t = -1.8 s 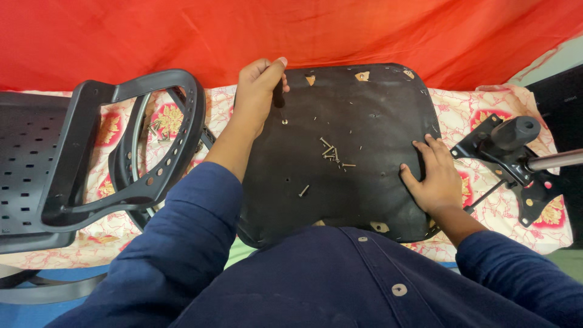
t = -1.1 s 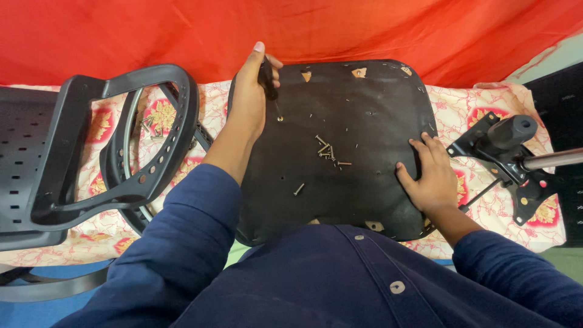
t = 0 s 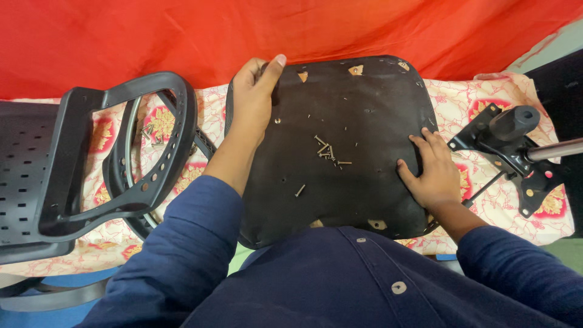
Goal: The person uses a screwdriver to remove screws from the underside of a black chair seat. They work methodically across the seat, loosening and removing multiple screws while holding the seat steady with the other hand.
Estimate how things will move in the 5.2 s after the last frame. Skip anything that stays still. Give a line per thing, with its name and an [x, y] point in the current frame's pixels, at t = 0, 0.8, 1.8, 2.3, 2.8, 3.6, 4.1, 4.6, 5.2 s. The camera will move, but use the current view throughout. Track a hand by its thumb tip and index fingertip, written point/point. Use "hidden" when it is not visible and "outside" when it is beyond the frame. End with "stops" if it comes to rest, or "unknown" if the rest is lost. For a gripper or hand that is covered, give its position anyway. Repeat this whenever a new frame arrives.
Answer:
left hand: [279, 61]/[271, 83] [259, 53]/[258, 74] [287, 53]/[287, 72] [244, 40]/[256, 60] [272, 58]/[263, 72] [269, 53]/[281, 72] [271, 56]/[263, 69] [251, 47]/[259, 67] [278, 56]/[265, 73]

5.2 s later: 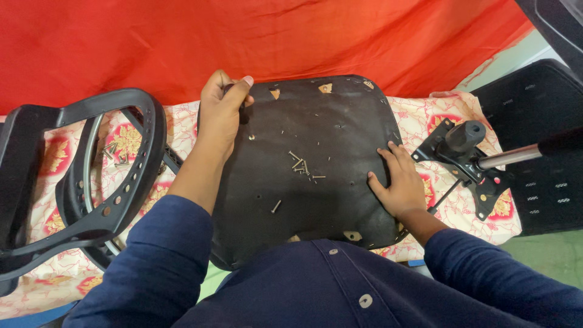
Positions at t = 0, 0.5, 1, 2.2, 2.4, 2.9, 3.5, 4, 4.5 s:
left hand: [247, 78]/[234, 94] [235, 73]/[237, 91] [236, 70]/[244, 90] [247, 75]/[244, 96] [235, 76]/[251, 93] [256, 85]/[247, 99] [231, 79]/[245, 104] [250, 86]/[257, 101] [242, 74]/[239, 86]

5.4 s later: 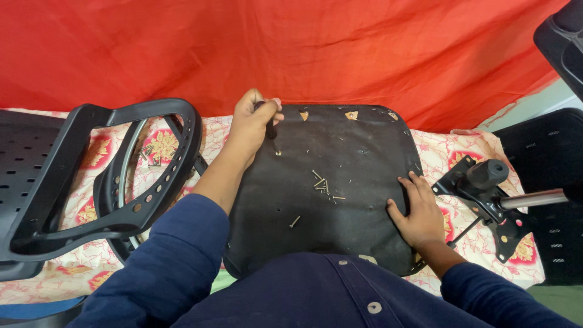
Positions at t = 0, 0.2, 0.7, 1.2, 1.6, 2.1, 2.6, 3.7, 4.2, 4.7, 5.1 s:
black-handled screwdriver: [270, 128] [267, 128] [272, 124] [281, 124] [281, 124] [262, 130] [272, 124] [277, 125] [269, 122] [276, 124] [269, 123]
left hand: [276, 99]/[268, 108] [273, 97]/[267, 107] [269, 89]/[280, 106] [302, 107]/[288, 116] [299, 111]/[291, 115] [268, 91]/[265, 115] [274, 95]/[274, 109] [284, 94]/[286, 112] [283, 94]/[275, 111] [284, 88]/[284, 110] [280, 90]/[274, 105]

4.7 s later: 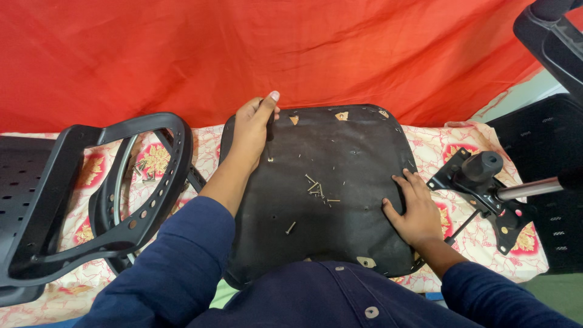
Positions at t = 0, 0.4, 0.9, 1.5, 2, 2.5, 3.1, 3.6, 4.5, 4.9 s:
left hand: [274, 94]/[276, 114] [270, 96]/[266, 110] [269, 96]/[275, 118] [268, 106]/[269, 113] [255, 93]/[272, 115] [272, 100]/[270, 110] [261, 91]/[269, 109] [280, 92]/[268, 104] [265, 78]/[262, 99] [276, 86]/[278, 108]

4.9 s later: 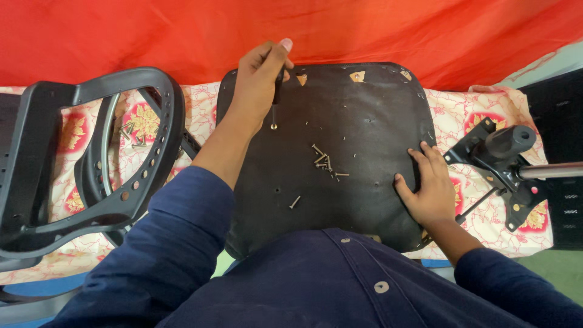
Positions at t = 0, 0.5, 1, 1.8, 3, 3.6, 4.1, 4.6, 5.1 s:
black-handled screwdriver: [277, 90] [276, 91] [271, 101] [272, 103] [300, 100] [286, 91] [281, 91] [279, 100] [276, 96]
left hand: [284, 43]/[285, 70] [301, 55]/[288, 75] [265, 58]/[277, 81] [277, 58]/[274, 76] [307, 70]/[312, 86] [306, 63]/[290, 72] [272, 49]/[291, 61] [291, 69]/[278, 80] [273, 57]/[288, 69]

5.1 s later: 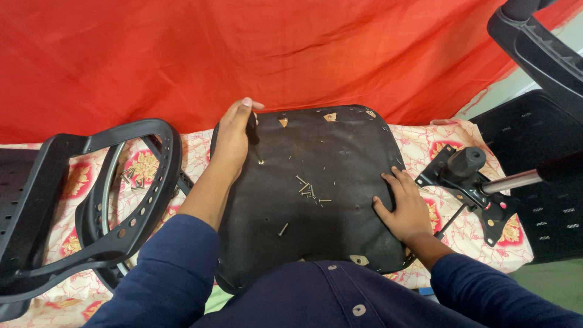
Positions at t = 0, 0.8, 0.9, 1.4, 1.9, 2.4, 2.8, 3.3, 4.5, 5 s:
left hand: [247, 102]/[261, 110] [239, 96]/[258, 108] [248, 99]/[265, 112] [263, 102]/[249, 113] [233, 96]/[250, 106] [252, 112]/[243, 123] [237, 101]/[249, 116] [269, 113]/[253, 123] [237, 97]/[252, 107] [252, 106]/[236, 117]

